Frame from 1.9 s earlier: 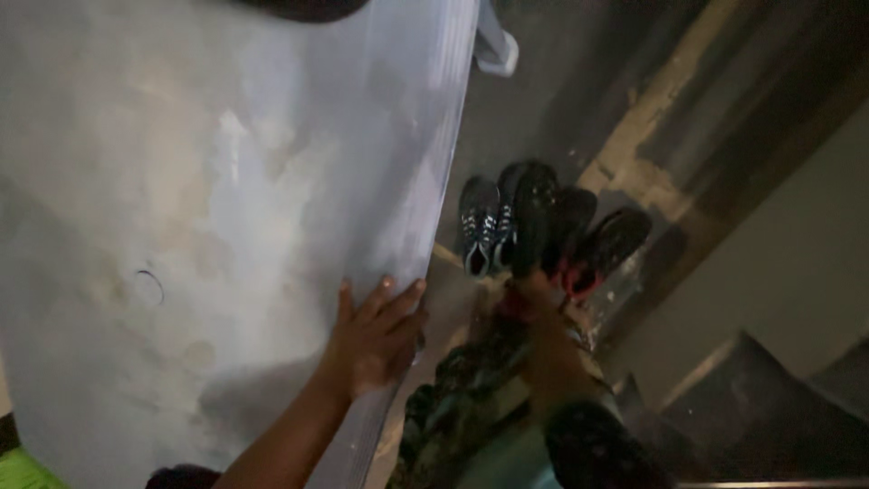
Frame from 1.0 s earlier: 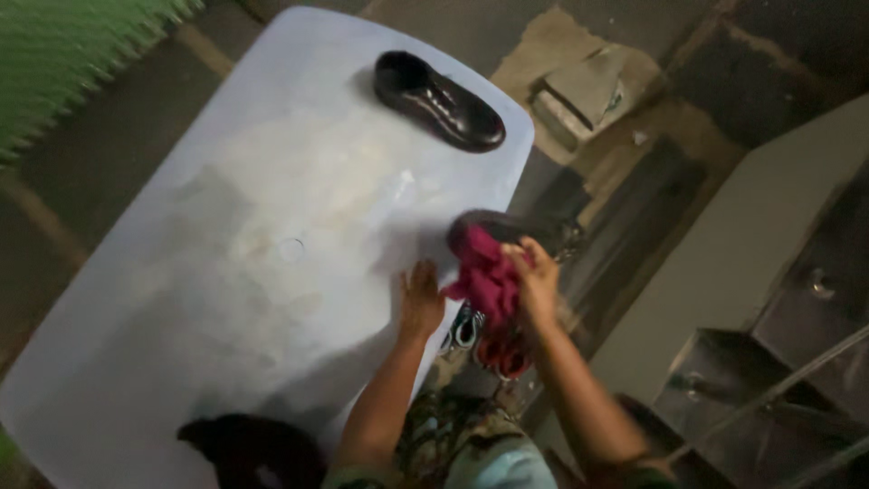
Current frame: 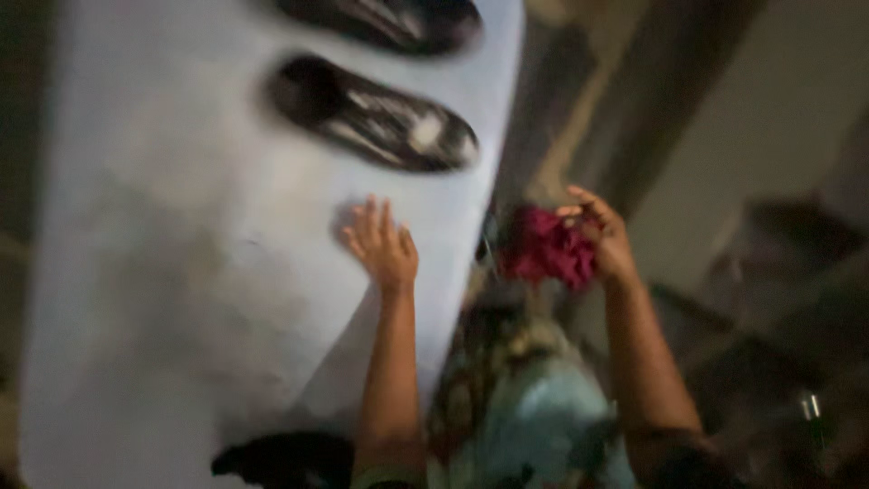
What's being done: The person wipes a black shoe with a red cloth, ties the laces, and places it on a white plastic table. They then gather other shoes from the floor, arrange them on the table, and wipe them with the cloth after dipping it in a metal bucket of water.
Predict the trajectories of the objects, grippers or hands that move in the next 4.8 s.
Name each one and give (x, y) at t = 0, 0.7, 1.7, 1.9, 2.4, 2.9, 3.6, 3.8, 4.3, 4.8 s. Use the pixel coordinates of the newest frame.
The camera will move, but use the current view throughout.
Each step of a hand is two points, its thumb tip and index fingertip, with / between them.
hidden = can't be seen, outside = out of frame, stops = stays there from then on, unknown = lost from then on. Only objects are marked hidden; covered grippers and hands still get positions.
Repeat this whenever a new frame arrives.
red cloth: (546, 247) (553, 321) hidden hidden (447, 455) (231, 385) (447, 303) (443, 306) (473, 278) (493, 260)
black and red sneaker: (457, 297) (457, 297) (569, 241) (580, 284) (383, 346) (263, 226) (204, 132) stops
black and red sneaker: (474, 309) (474, 309) (634, 255) (651, 302) (442, 461) (255, 308) (228, 198) stops
navy striped sneaker: (495, 181) (495, 181) (495, 181) (495, 181) (495, 181) (495, 181) (495, 181) (495, 181) (495, 181) (440, 176)
navy striped sneaker: (438, 225) (438, 225) (438, 225) (438, 225) (438, 225) (438, 225) (438, 225) (438, 225) (438, 225) (465, 195)
left hand: (403, 223)/(386, 202) (523, 278)/(528, 266) (514, 295)/(510, 283) (509, 353)/(521, 344) (360, 393)/(371, 397) (205, 279)/(206, 281) (365, 288)/(367, 274) (403, 310)/(403, 294) (454, 259)/(452, 237) (446, 253)/(441, 243)
right hand: (572, 226)/(572, 197) (553, 277)/(567, 256) (548, 305)/(555, 298) (558, 361)/(563, 358) (441, 416)/(425, 392) (202, 371)/(174, 331) (427, 277)/(429, 254) (429, 282)/(430, 275) (483, 272)/(486, 267) (460, 254)/(461, 253)

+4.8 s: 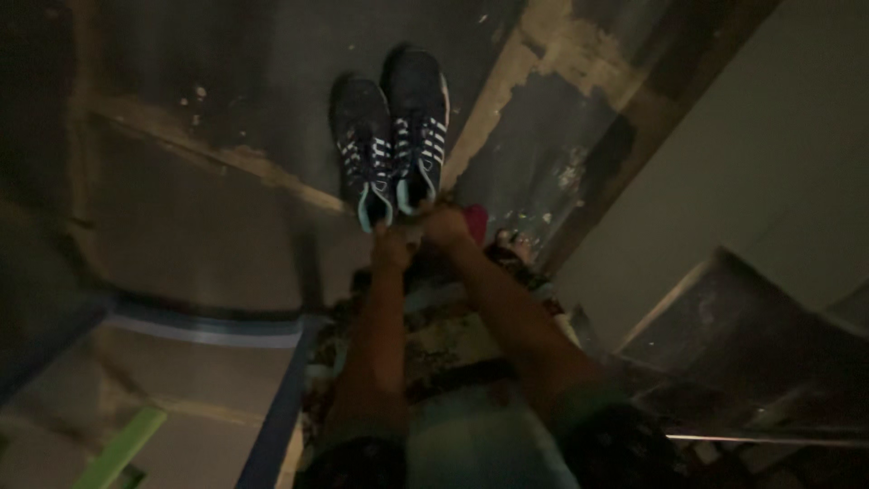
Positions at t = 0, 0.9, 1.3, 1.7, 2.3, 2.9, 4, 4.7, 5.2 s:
red cloth: (472, 223) outside outside outside (18, 473) outside outside outside outside
navy striped sneaker: (363, 149) (290, 373) (104, 380) (69, 296) (69, 296) (69, 296) (69, 296) (69, 296) outside
navy striped sneaker: (418, 129) outside outside outside (72, 482) (37, 468) outside outside outside
left hand: (410, 227)/(401, 212) outside outside outside outside outside outside outside outside
right hand: (428, 225)/(430, 222) outside outside outside outside outside outside outside outside

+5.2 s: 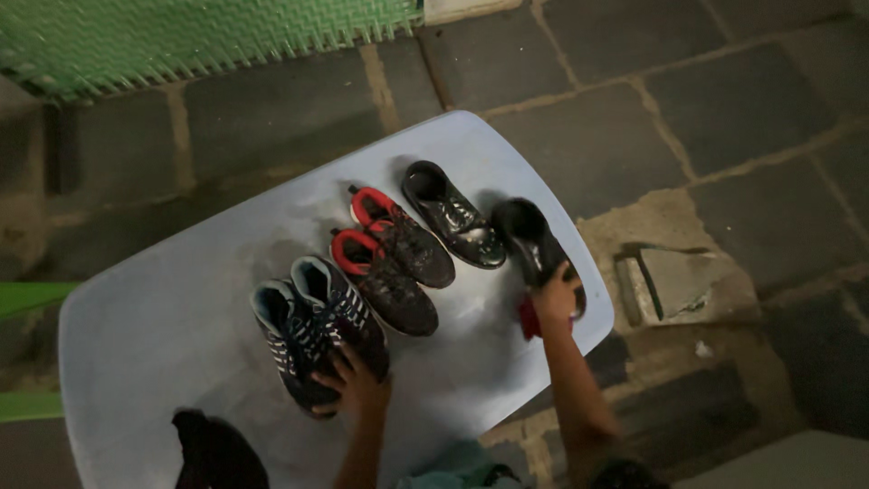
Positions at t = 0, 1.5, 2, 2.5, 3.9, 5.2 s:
red cloth: (530, 316) (474, 337) (456, 323) (441, 314) (455, 425) outside
black leather shoe: (536, 251) (528, 209) stops
black and red sneaker: (402, 236) (417, 227) (414, 213) (403, 186) stops
black and red sneaker: (384, 281) (385, 271) (373, 255) (368, 242) (347, 222) (347, 222)
navy striped sneaker: (341, 315) (339, 271) (322, 260) (318, 260) (286, 244) (286, 244)
navy striped sneaker: (295, 346) (283, 309) (276, 303) (281, 296) (260, 253) (260, 253)
left hand: (393, 377)/(343, 346) (357, 328)/(331, 295) (353, 315)/(320, 288) (354, 324)/(343, 304) (320, 457)/(292, 436) outside
right hand: (526, 286)/(567, 259) (423, 335)/(424, 288) (415, 311)/(413, 277) (396, 306)/(389, 277) (454, 417)/(462, 381) outside

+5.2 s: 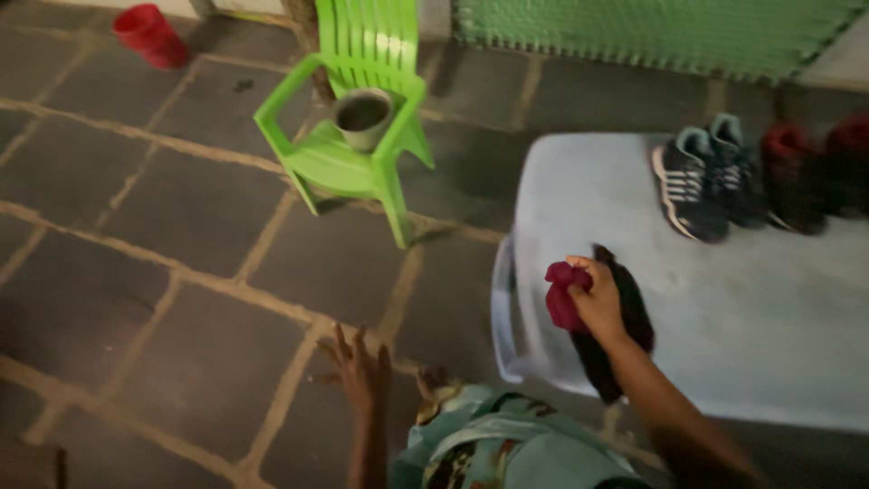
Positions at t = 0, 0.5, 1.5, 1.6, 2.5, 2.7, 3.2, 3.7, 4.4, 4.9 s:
red cloth: (566, 295) (462, 214) (427, 149) (430, 150) (434, 134) (440, 126) (482, 49) (569, 123) (615, 209) (630, 253)
metal bucket: (363, 117) (363, 117) (363, 117) (363, 117) (387, 114) (395, 108) (425, 96) (534, 154) (606, 235) (638, 240)
left hand: (384, 349)/(365, 330) (319, 235)/(301, 220) (349, 120)/(355, 130) (350, 115)/(355, 126) (379, 124)/(378, 127) (380, 117)/(381, 122) (390, 92)/(389, 102) (497, 144)/(498, 147) (579, 211)/(577, 213) (615, 222)/(604, 225)
right hand: (574, 286)/(575, 261) (465, 202)/(475, 183) (438, 152)/(443, 136) (438, 155)/(443, 146) (436, 143)/(439, 134) (444, 137)/(449, 126) (477, 64)/(484, 54) (536, 126)/(548, 107) (608, 223)/(620, 221) (603, 246)/(624, 255)

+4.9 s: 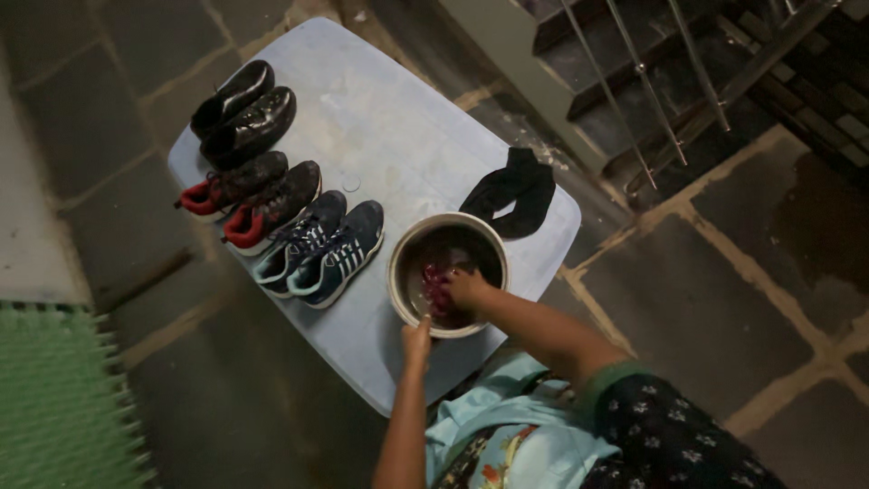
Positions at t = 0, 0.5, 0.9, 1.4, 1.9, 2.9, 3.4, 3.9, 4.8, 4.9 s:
red cloth: (437, 285) (432, 284) (431, 281) (437, 266) (456, 242) (481, 272) (470, 239) (475, 233) (485, 256) (474, 252)
metal bucket: (448, 274) (449, 287) (448, 277) (460, 231) stops
left hand: (429, 314)/(435, 321) (414, 308)/(393, 303) (412, 299)/(395, 269) (414, 280)/(399, 251) (427, 270)/(420, 243) (477, 300)/(475, 276) (454, 284)/(459, 253) (475, 263)/(471, 238) (462, 261)/(467, 249) (462, 261)/(468, 250)
right hand: (452, 307)/(441, 289) (435, 294)/(436, 268) (432, 295)/(432, 265) (433, 287)/(432, 253) (429, 257)/(428, 254) (471, 280)/(474, 271) (467, 255)/(472, 248) (477, 249)/(484, 239) (469, 267)/(474, 253) (476, 254)/(477, 247)

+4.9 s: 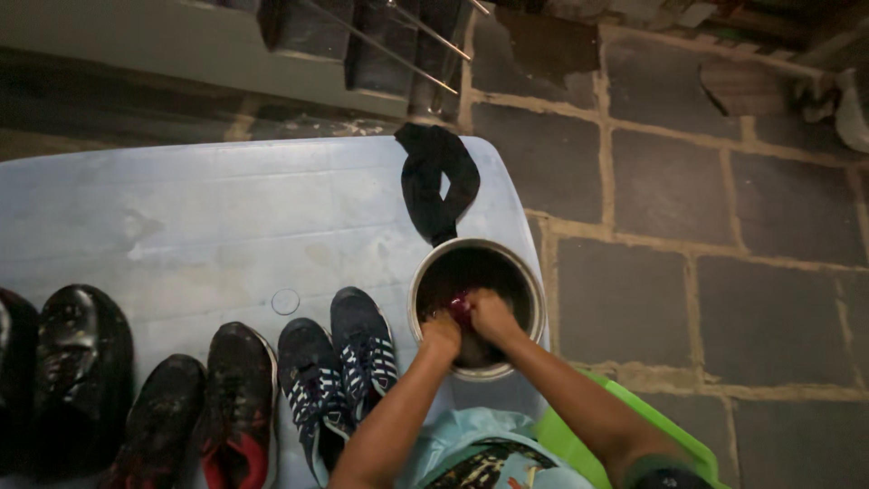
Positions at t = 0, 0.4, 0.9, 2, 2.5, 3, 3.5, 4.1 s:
red cloth: (460, 308) hidden hidden (480, 286) (466, 276) (466, 293) (466, 308) (461, 302)
left hand: (451, 325)/(442, 312) (455, 328)/(443, 319) (466, 328)/(454, 330) (470, 307)/(447, 284) (445, 292)/(443, 284) (463, 333)/(445, 304) (451, 289)/(462, 299) (444, 300)/(450, 299)
right hand: (473, 308)/(468, 302) (446, 289)/(456, 280) (446, 301)/(460, 300) (518, 278)/(513, 277) (494, 273)/(489, 268) (449, 297)/(452, 291) (491, 315)/(485, 312) (481, 305)/(465, 284)

